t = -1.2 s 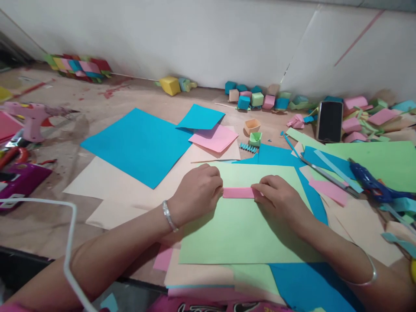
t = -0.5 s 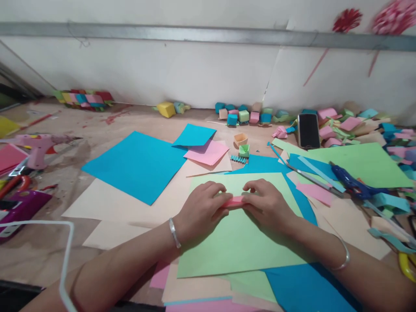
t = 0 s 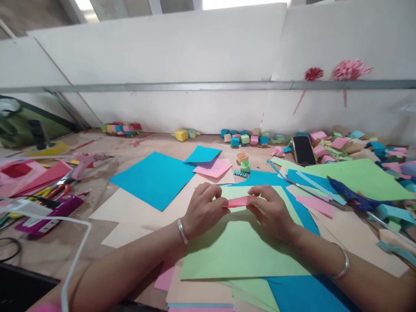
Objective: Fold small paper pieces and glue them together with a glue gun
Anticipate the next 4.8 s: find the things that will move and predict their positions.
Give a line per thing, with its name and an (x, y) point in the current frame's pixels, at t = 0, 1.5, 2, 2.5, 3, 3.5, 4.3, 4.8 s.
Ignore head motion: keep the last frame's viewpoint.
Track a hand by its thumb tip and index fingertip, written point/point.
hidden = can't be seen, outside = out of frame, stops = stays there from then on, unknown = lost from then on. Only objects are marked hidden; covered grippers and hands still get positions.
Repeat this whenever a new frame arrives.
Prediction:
pink paper strip: (238, 202) (237, 209) (237, 218) (240, 217) (241, 218) (239, 219) (239, 217) (237, 207)
left hand: (231, 206)/(224, 206) (227, 208)/(230, 210) (226, 214)/(228, 218) (230, 217)/(227, 226) (229, 221)/(222, 226) (237, 235)/(226, 230) (231, 222)/(221, 223) (226, 205)/(226, 210)
right hand: (252, 203)/(249, 206) (254, 206)/(252, 208) (253, 207)/(255, 216) (251, 215)/(257, 225) (257, 219)/(264, 227) (254, 229)/(252, 231) (261, 214)/(258, 218) (250, 206)/(244, 196)

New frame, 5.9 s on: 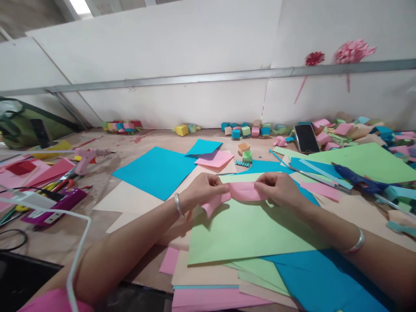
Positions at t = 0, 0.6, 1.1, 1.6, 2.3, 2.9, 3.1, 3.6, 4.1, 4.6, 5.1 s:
pink paper strip: (237, 192) (234, 217) (237, 220) (240, 220) (244, 221) (245, 222) (247, 221) (246, 221) (244, 216) (235, 187) (238, 195)
left hand: (224, 188)/(220, 194) (228, 203)/(224, 209) (230, 218)/(229, 215) (227, 214)/(229, 216) (226, 220)/(224, 227) (236, 231)/(236, 225) (234, 236)/(229, 231) (224, 236)/(201, 232) (229, 226)/(208, 214) (244, 203)/(240, 214) (239, 208)/(242, 204)
right hand: (257, 186)/(258, 190) (250, 204)/(253, 202) (252, 215)/(256, 210) (256, 211)/(260, 217) (259, 222)/(267, 230) (265, 230)/(259, 233) (277, 236)/(278, 247) (292, 239)/(292, 254) (275, 236)/(288, 254) (262, 219)/(264, 228) (247, 213)/(247, 219)

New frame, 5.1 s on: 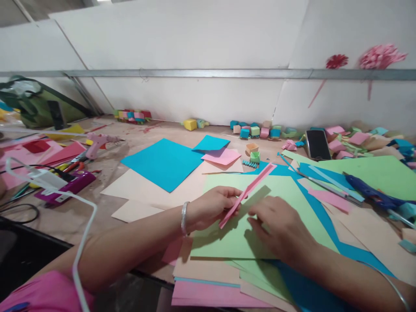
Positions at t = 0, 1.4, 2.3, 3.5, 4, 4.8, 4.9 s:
pink paper strip: (246, 194) (252, 210) stops
left hand: (245, 207)/(248, 203) (233, 215)/(232, 225) (238, 211)/(230, 221) (240, 211)/(230, 218) (239, 211)/(241, 217) (236, 215)/(250, 217) (234, 215)/(253, 215)
right hand: (254, 213)/(252, 219) (271, 213)/(271, 221) (270, 214)/(275, 222) (272, 213)/(280, 221) (279, 210)/(280, 216) (288, 211)/(286, 211) (288, 211)/(288, 213)

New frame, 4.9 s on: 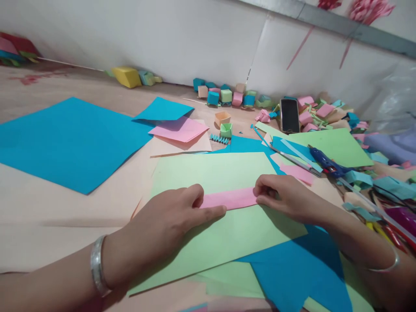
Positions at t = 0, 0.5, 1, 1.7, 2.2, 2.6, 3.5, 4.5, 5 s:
left hand: (198, 215)/(223, 210) (199, 216)/(220, 212) (200, 234)/(212, 232) (198, 232)/(215, 226) (217, 235)/(231, 212) (213, 245)/(213, 226) (193, 240)/(179, 258) (184, 215)/(177, 229) (184, 217)/(170, 230)
right hand: (262, 197)/(261, 200) (259, 193)/(261, 201) (256, 220)/(237, 205) (293, 215)/(280, 216) (252, 231)/(233, 213) (252, 234)/(235, 213) (255, 236)/(235, 218) (258, 234)/(239, 222) (259, 233)/(239, 220)

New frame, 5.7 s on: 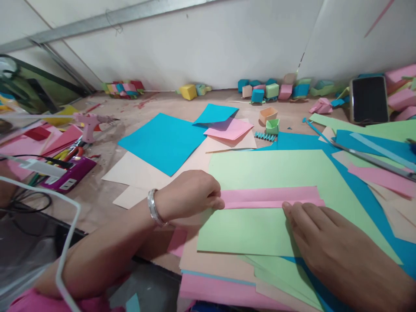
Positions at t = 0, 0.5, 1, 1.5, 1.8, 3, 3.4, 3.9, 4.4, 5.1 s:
pink paper strip: (268, 198) (270, 199) (267, 198) (265, 197) (263, 197) (268, 183) (265, 193) (262, 208) (262, 211) (263, 207)
left hand: (221, 202)/(214, 207) (223, 204)/(249, 210) (209, 216)/(214, 220) (236, 221)/(246, 210) (219, 228)/(224, 231) (256, 212)/(254, 208) (252, 205)/(264, 204) (248, 210)/(255, 210) (245, 202)/(251, 209) (241, 209)/(239, 214)
right hand: (310, 234)/(286, 217) (310, 233)/(286, 216) (314, 235)/(285, 214) (292, 228)/(262, 208) (319, 229)/(301, 223) (295, 214)/(273, 197) (298, 214)/(276, 200) (294, 219)/(279, 213) (298, 222)/(286, 221) (287, 211)/(290, 218)

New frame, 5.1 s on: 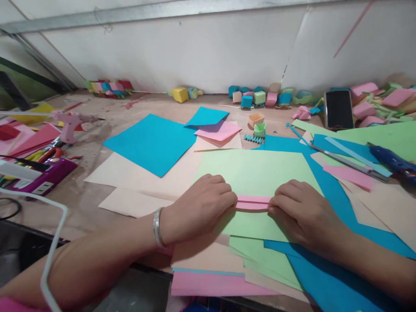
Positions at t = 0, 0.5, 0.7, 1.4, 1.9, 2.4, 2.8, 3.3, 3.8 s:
left hand: (231, 206)/(229, 212) (243, 204)/(232, 210) (241, 201)/(233, 208) (242, 199)/(236, 207) (229, 216)/(255, 210) stops
right hand: (273, 206)/(275, 213) (272, 204)/(280, 214) (271, 203)/(281, 212) (282, 202)/(292, 212) (287, 204)/(291, 207) (291, 202)/(292, 210) (290, 216)/(273, 214) (339, 218)/(338, 233) (320, 232)/(314, 244)

